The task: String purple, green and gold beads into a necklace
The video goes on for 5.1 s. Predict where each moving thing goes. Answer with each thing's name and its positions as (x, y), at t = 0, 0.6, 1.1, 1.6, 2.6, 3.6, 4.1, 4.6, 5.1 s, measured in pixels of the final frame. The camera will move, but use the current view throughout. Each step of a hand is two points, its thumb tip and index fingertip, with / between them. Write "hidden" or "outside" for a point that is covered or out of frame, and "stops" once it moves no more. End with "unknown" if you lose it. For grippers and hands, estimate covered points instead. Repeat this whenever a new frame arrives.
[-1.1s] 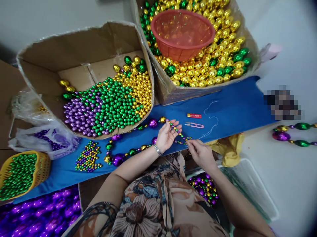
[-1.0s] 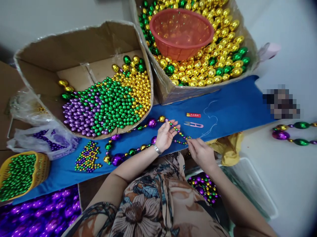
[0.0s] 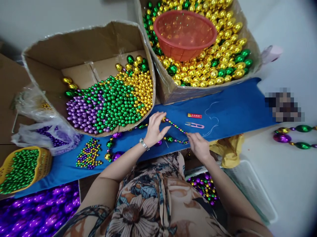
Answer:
purple, green and gold bead necklace: (159, 142) (157, 141) (157, 141) (157, 141) (170, 139) (155, 138) stops
long needle with white thread: hidden hidden hidden hidden hidden (168, 103) (184, 113) (179, 121) (179, 120)
left hand: (169, 127)/(166, 118) (172, 127)/(170, 123) (173, 127)/(171, 123) (170, 121)/(168, 118) (176, 125)/(173, 123) (177, 125)/(174, 123) (179, 126)/(175, 124) stops
right hand: (188, 137)/(186, 135) (192, 135)/(187, 130) (188, 132)/(184, 127) (184, 132)/(183, 125) (181, 129)/(181, 126) (164, 97)/(167, 99) (185, 111)/(184, 111) (182, 120)/(180, 120) (182, 120)/(180, 120)

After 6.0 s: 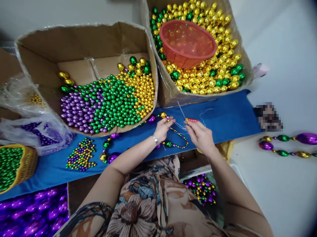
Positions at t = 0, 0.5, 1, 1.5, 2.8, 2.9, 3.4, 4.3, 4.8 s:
long needle with white thread: (181, 111) (177, 128) (176, 128) (176, 129) (177, 127) (177, 125) (195, 124) (181, 117) (180, 116)
right hand: (186, 127)/(183, 123) (185, 138)/(183, 137) (184, 139)/(182, 138) (182, 140)/(178, 142) (184, 139)/(180, 139) (184, 138)/(180, 137) (200, 126)/(196, 125) (186, 126)/(185, 123) (182, 137)/(182, 135)

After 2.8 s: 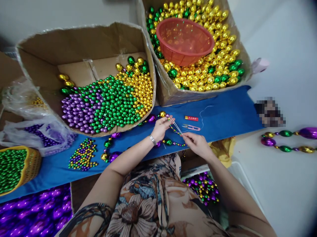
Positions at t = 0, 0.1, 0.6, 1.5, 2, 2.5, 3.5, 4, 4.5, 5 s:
pink thread snips: (192, 127) (192, 127) (192, 127) (192, 127) (192, 127) (192, 127) (191, 125) (195, 124) (188, 122) (177, 118)
long needle with white thread: (176, 125) (176, 123) (194, 121) (180, 115) stops
left hand: (174, 120)/(173, 117) (174, 120)/(173, 117) (171, 117)/(169, 118) (171, 120)/(170, 115) (170, 120)/(167, 118) (169, 119)/(168, 115) (168, 120)/(166, 115) (169, 120)/(167, 117) (169, 122)/(168, 116) (169, 122)/(168, 118)
right hand: (183, 136)/(180, 136) (184, 136)/(180, 135) (199, 124)/(196, 123) (186, 124)/(185, 121) (182, 136)/(182, 134) (179, 137)/(178, 135) (193, 127)/(192, 126) (197, 126)/(196, 126) (190, 123)/(187, 122) (171, 120)/(171, 117)

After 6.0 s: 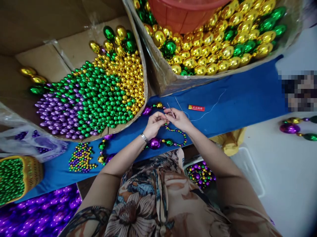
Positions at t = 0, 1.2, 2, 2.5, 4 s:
right hand: (165, 116)/(164, 112) (177, 123)/(177, 117) stops

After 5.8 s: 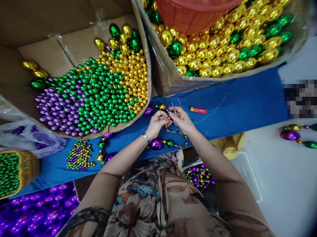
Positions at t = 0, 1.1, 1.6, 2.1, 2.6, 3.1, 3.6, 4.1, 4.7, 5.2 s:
pink thread snips: (175, 113) (176, 121) stops
left hand: (170, 121)/(166, 117) (171, 120)/(172, 115) (171, 121)/(172, 115) (171, 120)/(171, 115) (170, 120)/(171, 114) (172, 119)/(172, 114) (171, 120)/(172, 114) (170, 120)/(172, 113) (169, 119)/(172, 114) (164, 119)/(166, 113)
right hand: (169, 113)/(169, 109) (177, 123)/(178, 116) (176, 123)/(176, 116) (176, 123)/(176, 116) (174, 123)/(174, 117) (177, 126)/(176, 119) (174, 124)/(174, 125) (173, 123)/(173, 123) (172, 121)/(172, 124) (172, 120)/(172, 122)

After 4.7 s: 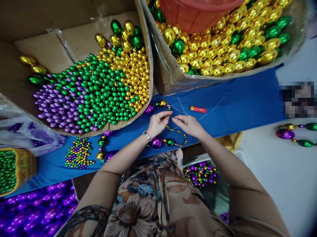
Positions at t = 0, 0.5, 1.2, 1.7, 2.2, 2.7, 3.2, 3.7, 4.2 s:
pink thread snips: (177, 120) (178, 119) (177, 119) (179, 121) (196, 126) (194, 125) (193, 125) stops
long needle with white thread: (182, 106) (182, 106) (182, 106) (182, 106) (182, 106) (184, 106) (182, 112) (187, 109) (198, 115)
left hand: (170, 118)/(172, 112) (164, 118)/(167, 112) (165, 120)/(166, 115) (165, 118)/(166, 115) (164, 112)/(167, 110) (167, 110)/(170, 109) (168, 107)/(172, 106) (171, 104)/(171, 108) (170, 104)/(170, 106)
right hand: (172, 120)/(172, 122) (172, 119)/(172, 121) (171, 118)/(172, 121) (175, 121)/(176, 118) (194, 128)/(196, 122) (187, 112)/(188, 112) (187, 115)/(186, 112) (192, 117)/(190, 115) (198, 119)/(197, 119)

